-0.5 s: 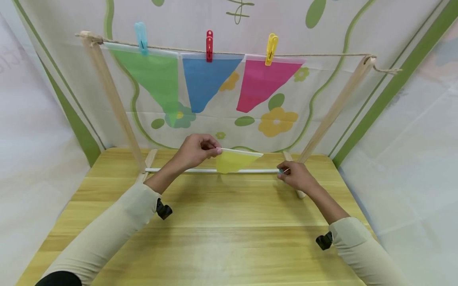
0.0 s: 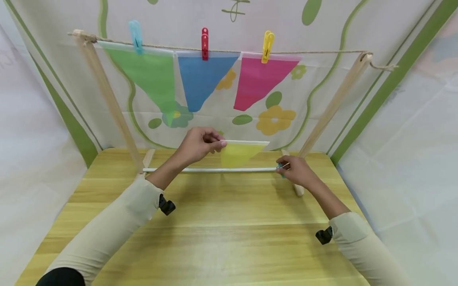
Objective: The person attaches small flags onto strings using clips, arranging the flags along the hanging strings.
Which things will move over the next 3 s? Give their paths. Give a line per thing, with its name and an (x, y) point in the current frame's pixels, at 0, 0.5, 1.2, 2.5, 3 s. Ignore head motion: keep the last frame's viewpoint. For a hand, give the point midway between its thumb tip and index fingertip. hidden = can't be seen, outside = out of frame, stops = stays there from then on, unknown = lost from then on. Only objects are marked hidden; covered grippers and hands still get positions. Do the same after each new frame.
yellow triangular flag: (239, 152) (252, 137) (269, 118) (295, 93) (306, 80)
light blue clothespin: (281, 168) (287, 157) (301, 130) (329, 83) (352, 51)
left hand: (225, 144) (237, 128) (255, 107) (286, 76) (295, 65)
right hand: (278, 167) (284, 153) (297, 125) (331, 76) (359, 39)

